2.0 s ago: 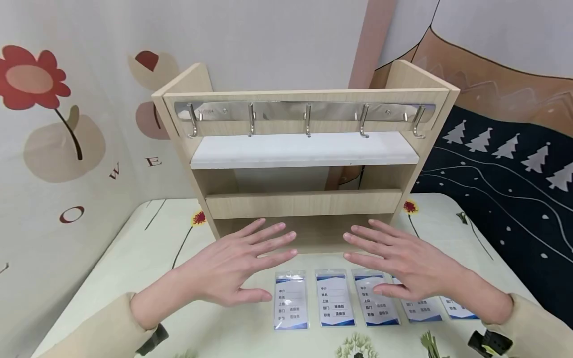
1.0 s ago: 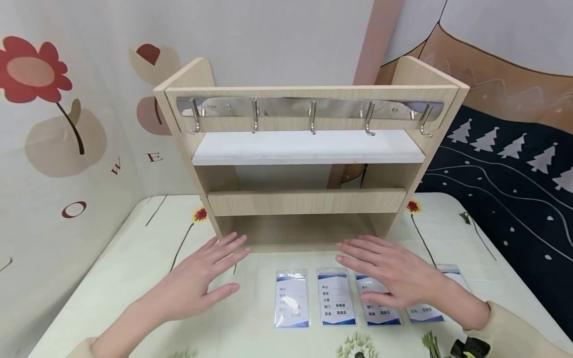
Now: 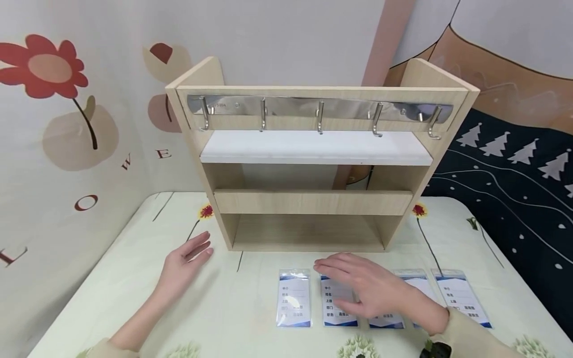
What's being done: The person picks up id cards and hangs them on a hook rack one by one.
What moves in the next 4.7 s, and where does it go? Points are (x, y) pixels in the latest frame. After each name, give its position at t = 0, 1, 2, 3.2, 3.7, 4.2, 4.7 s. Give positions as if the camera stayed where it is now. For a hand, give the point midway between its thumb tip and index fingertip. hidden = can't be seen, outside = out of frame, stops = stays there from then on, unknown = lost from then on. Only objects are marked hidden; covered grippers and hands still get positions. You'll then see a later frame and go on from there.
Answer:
blue and white ID card in clear sleeve: (294, 298) (294, 298) (294, 298) (294, 298) (294, 299) (294, 296) (296, 284)
left hand: (201, 241) (218, 231) stops
right hand: (316, 285) (297, 279) (294, 280) (291, 279) (290, 277) (292, 271) (294, 261)

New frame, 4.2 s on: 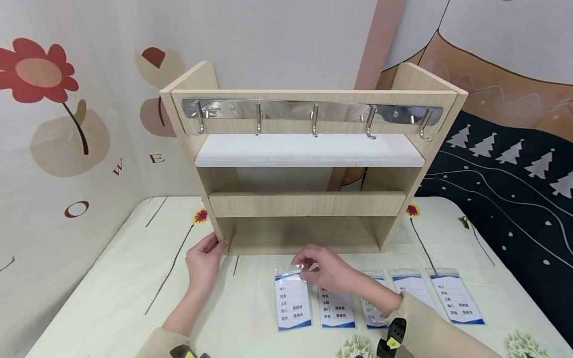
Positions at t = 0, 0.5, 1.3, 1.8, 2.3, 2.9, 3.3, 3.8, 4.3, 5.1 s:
blue and white ID card in clear sleeve: (292, 298) (293, 287) (296, 258) (293, 240) (291, 226) (284, 208) (274, 196) (260, 188) (245, 181) (219, 166)
right hand: (289, 273) (290, 263) (297, 240) (297, 229) (295, 213) (287, 195) (277, 183) (264, 177) (249, 168) (221, 149)

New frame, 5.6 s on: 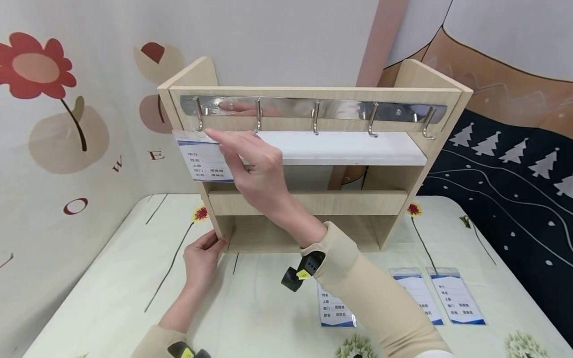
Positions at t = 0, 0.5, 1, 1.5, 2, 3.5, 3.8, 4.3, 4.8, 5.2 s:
right hand: (205, 138) (199, 139) (198, 135) (198, 134) (202, 134) (273, 216) (294, 236) (321, 257) (326, 266) (326, 271)

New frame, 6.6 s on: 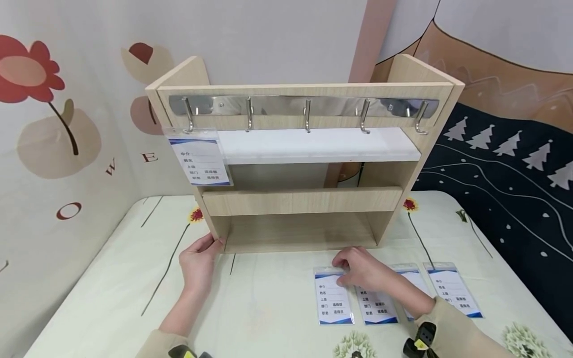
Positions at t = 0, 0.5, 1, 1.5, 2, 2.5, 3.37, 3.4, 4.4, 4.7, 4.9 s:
blue and white ID card in clear sleeve: (333, 296) (333, 297) (333, 296) (333, 294) (329, 278) (326, 265) (312, 235) (312, 234) (289, 209) (280, 199) (276, 194)
right hand: (327, 275) (327, 277) (327, 278) (326, 274) (323, 255) (323, 247) (312, 220) (311, 219) (290, 193) (281, 183) (276, 176)

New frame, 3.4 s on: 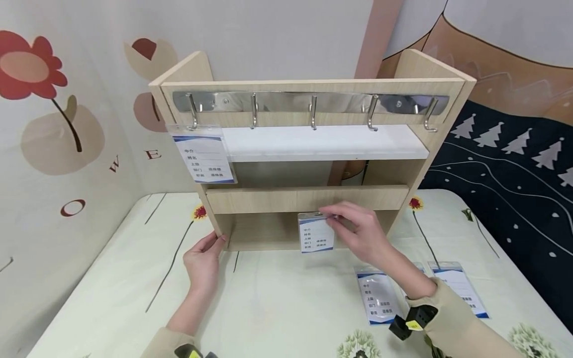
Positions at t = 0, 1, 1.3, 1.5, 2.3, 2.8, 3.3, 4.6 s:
blue and white ID card in clear sleeve: (316, 233) (293, 208) (286, 198) (281, 193) (265, 171) (257, 164) (253, 158) (254, 156)
right hand: (315, 218) (295, 191) (286, 181) (281, 174) (265, 151) (256, 141) (253, 132) (257, 128)

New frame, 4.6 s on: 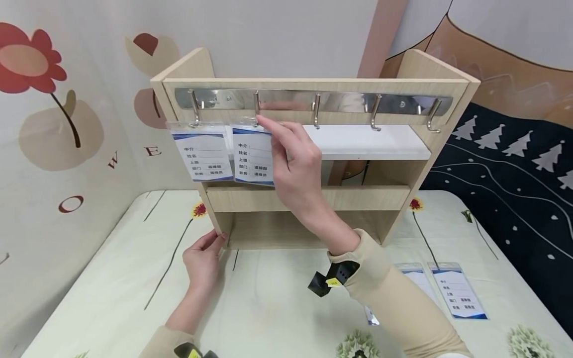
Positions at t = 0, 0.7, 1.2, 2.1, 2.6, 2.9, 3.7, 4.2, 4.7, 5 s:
blue and white ID card in clear sleeve: (372, 316) (372, 316) (372, 316) (372, 316) (372, 316) (372, 316) (372, 316) (388, 299) (390, 297) (395, 300)
right hand: (259, 126) (285, 149) (314, 201) (365, 260) (366, 272) stops

